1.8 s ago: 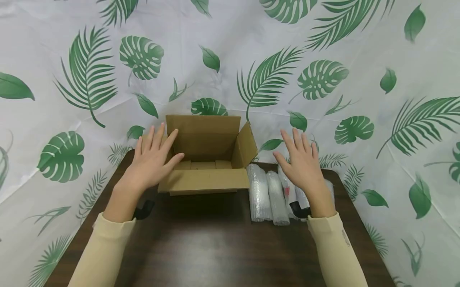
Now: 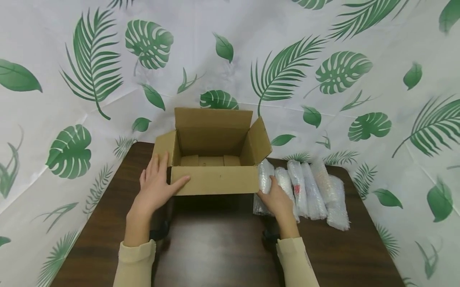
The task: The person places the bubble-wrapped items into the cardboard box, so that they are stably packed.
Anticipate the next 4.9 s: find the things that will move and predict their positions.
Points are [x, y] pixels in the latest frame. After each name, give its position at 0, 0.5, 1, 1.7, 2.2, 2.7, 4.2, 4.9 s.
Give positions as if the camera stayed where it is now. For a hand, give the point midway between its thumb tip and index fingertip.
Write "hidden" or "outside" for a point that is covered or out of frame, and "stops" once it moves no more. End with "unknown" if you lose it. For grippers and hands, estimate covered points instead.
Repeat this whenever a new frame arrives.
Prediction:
wide silvery bubble-wrapped item: [264, 186] [265, 186] [281, 173] [289, 136] [256, 125] [214, 138] hidden hidden
right hand: [266, 183] [266, 181] [286, 170] [302, 141] [274, 128] [228, 140] [207, 164] [202, 149]

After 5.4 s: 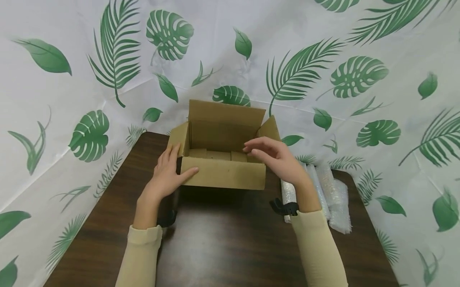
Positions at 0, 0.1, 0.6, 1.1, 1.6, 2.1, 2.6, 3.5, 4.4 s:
slim white bubble-wrapped item: [289, 195] [289, 195] [289, 195] [289, 195] [286, 192] [286, 190] [293, 186] [306, 143] [240, 107]
right hand: [250, 150] [260, 154] [294, 169] [291, 183] [285, 186] [288, 185] [296, 181] [311, 138] [248, 106]

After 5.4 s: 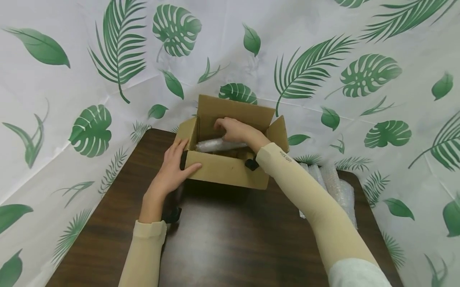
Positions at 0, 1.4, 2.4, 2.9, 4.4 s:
slim white bubble-wrapped item: [222, 144] [236, 152] stops
bubble-wrapped item with red label: hidden hidden [305, 190] [304, 188] [313, 157]
right hand: [221, 134] [258, 136] [309, 178] [308, 186] [319, 154]

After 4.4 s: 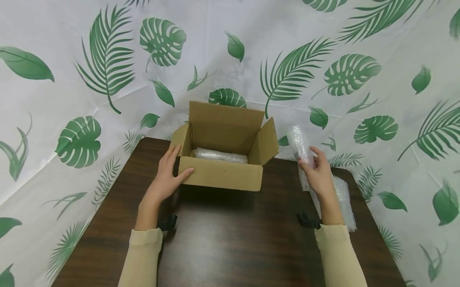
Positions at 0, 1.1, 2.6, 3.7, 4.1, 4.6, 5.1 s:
bubble-wrapped item with red label: [302, 156] [246, 114] [211, 156] [216, 156] stops
right hand: [308, 153] [257, 122] [219, 156] [236, 146] [283, 139] [318, 158] [317, 178]

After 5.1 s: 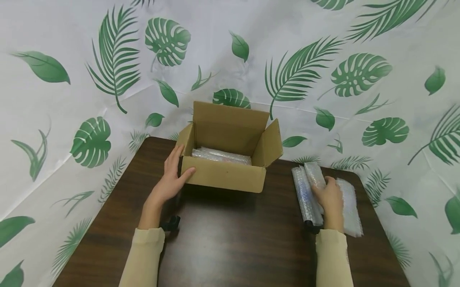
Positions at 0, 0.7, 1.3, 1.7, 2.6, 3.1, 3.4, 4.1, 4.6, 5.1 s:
pinkish bubble-wrapped item: [318, 184] [317, 186] [325, 175] [327, 151] [267, 113] [224, 131] [220, 142] [219, 147] stops
right hand: [323, 181] [324, 183] [333, 169] [334, 148] [278, 118] [234, 132] [227, 141] [225, 148] [231, 144] [241, 145]

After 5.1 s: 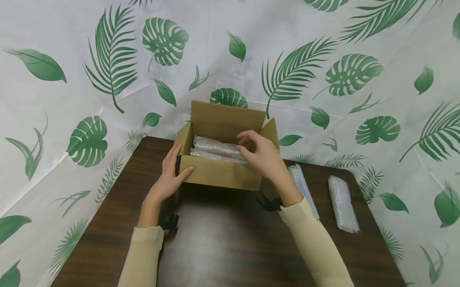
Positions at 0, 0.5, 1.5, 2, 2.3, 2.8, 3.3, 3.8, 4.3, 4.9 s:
bubble-wrapped item with blue label: [304, 192] [303, 193] [302, 193] [302, 193] [301, 193] [308, 190] [319, 171] [322, 143] [289, 115] [229, 130]
right hand: [239, 144] [266, 159] [305, 191] [306, 191] [308, 193] [313, 191] [324, 172] [327, 147] [299, 127] [244, 134]

